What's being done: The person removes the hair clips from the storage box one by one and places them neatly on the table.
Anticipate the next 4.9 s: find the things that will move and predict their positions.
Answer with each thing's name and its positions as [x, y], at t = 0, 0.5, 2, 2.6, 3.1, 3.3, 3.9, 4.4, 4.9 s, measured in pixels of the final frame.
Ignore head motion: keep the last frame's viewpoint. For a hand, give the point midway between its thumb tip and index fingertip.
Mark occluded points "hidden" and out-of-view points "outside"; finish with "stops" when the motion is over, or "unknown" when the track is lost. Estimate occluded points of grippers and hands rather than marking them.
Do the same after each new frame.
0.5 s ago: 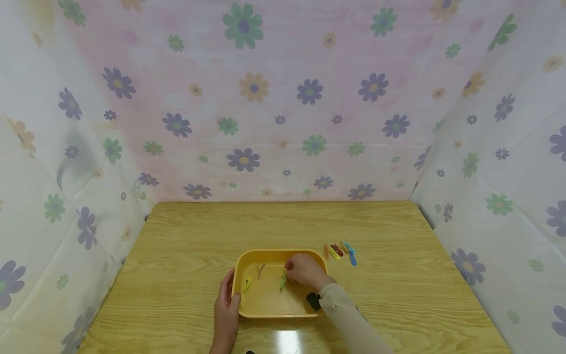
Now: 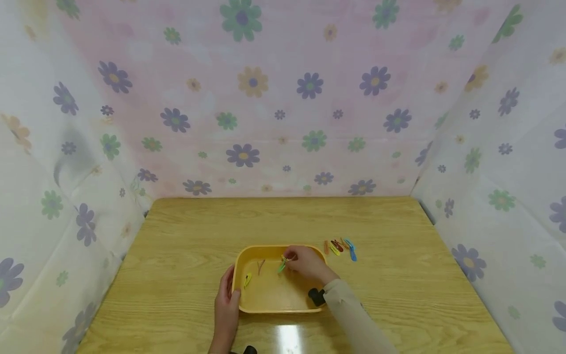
right hand: [289, 263] [289, 267] [295, 263] [293, 264] [292, 270] [293, 271] [289, 281] stops

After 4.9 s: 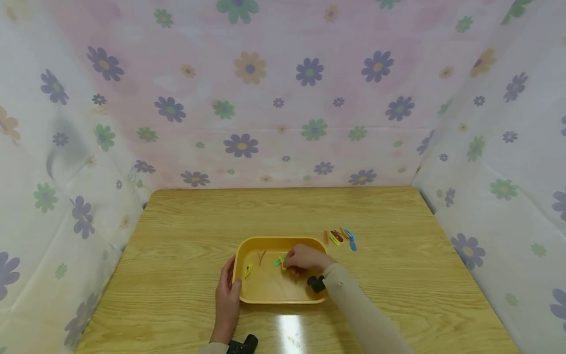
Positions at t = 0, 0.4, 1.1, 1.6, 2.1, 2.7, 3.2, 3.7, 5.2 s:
yellow hair clip: [284, 263] [288, 258] [299, 246] [318, 237] [330, 237] [339, 249] stops
right hand: [292, 270] [296, 265] [308, 256] [325, 247] [336, 245] [345, 251] [347, 257] [351, 255] [354, 253]

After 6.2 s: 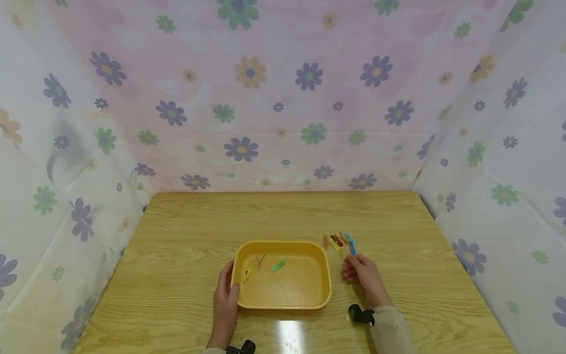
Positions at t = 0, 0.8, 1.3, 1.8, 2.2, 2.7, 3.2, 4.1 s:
right hand: [352, 259] [336, 249] [316, 247] [299, 255] [293, 257] [288, 258] [288, 261] [285, 266]

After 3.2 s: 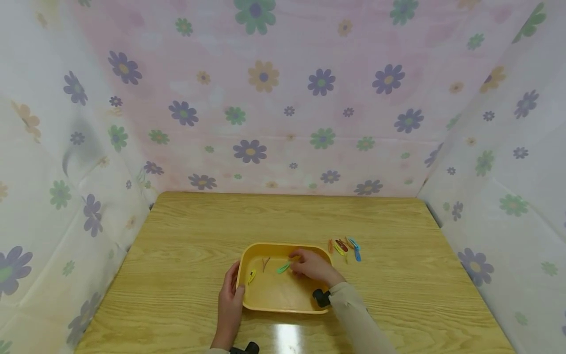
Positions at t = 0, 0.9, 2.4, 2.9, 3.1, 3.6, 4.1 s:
green hair clip: [284, 268] [283, 268] [284, 264] [284, 263] [285, 261] [290, 257] [298, 252]
right hand: [294, 263] [291, 269] [293, 271] [294, 270] [295, 269] [301, 265] [306, 261]

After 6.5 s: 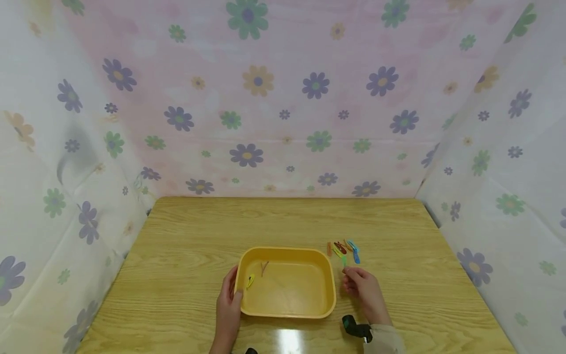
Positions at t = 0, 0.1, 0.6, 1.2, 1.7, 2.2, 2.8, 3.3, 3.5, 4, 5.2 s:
right hand: [350, 271] [351, 271] [357, 270] [357, 268] [357, 267] [358, 264] [358, 268] [357, 268] [357, 268] [346, 262] [304, 270]

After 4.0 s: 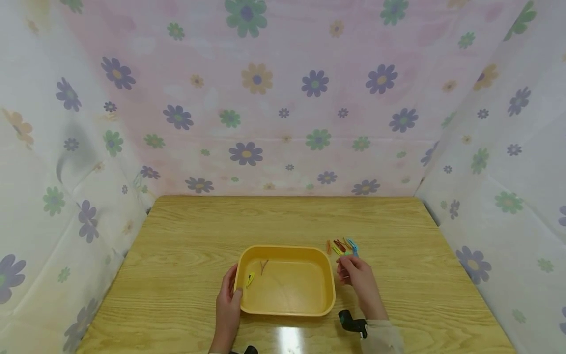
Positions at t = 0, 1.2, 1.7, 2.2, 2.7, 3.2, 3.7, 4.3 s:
right hand: [345, 260] [303, 268] [287, 278] [272, 281] [258, 283] [253, 286] [253, 286] [250, 289]

